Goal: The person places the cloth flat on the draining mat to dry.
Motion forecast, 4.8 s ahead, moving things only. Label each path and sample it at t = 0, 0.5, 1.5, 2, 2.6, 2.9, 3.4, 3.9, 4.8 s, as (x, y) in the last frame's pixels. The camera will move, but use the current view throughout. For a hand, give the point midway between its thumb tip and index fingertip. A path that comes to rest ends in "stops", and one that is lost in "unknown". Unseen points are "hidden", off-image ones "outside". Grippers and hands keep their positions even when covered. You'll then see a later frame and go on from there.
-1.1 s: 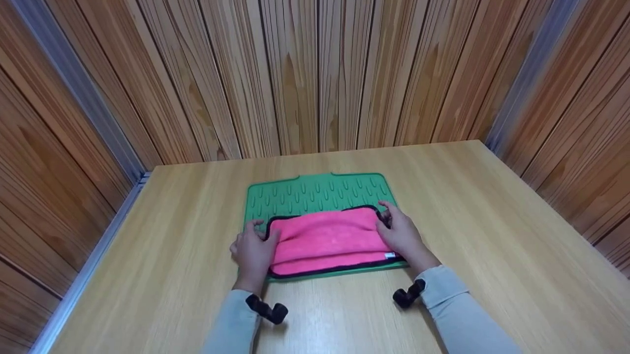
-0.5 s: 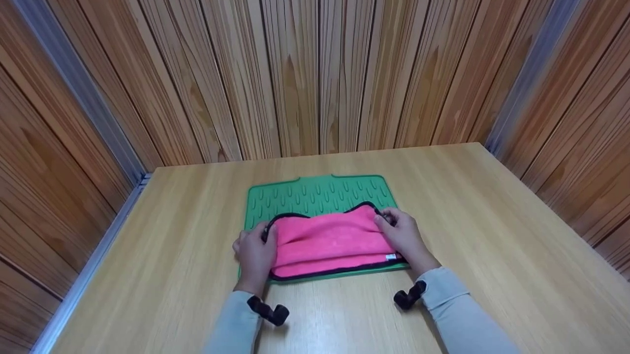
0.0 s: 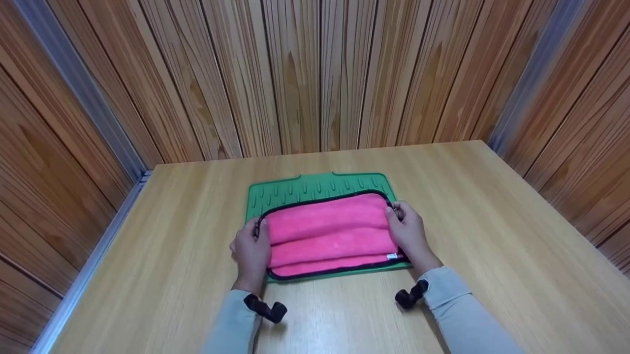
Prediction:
pink cloth with black trim: (331, 235) (332, 230) (330, 226) (329, 222) stops
left hand: (271, 222) (269, 211) (274, 193) (275, 191) (280, 195) (281, 201) (280, 204) (284, 231) (279, 254)
right hand: (392, 210) (388, 199) (383, 189) (379, 184) (378, 184) (377, 186) (378, 193) (385, 221) (385, 238)

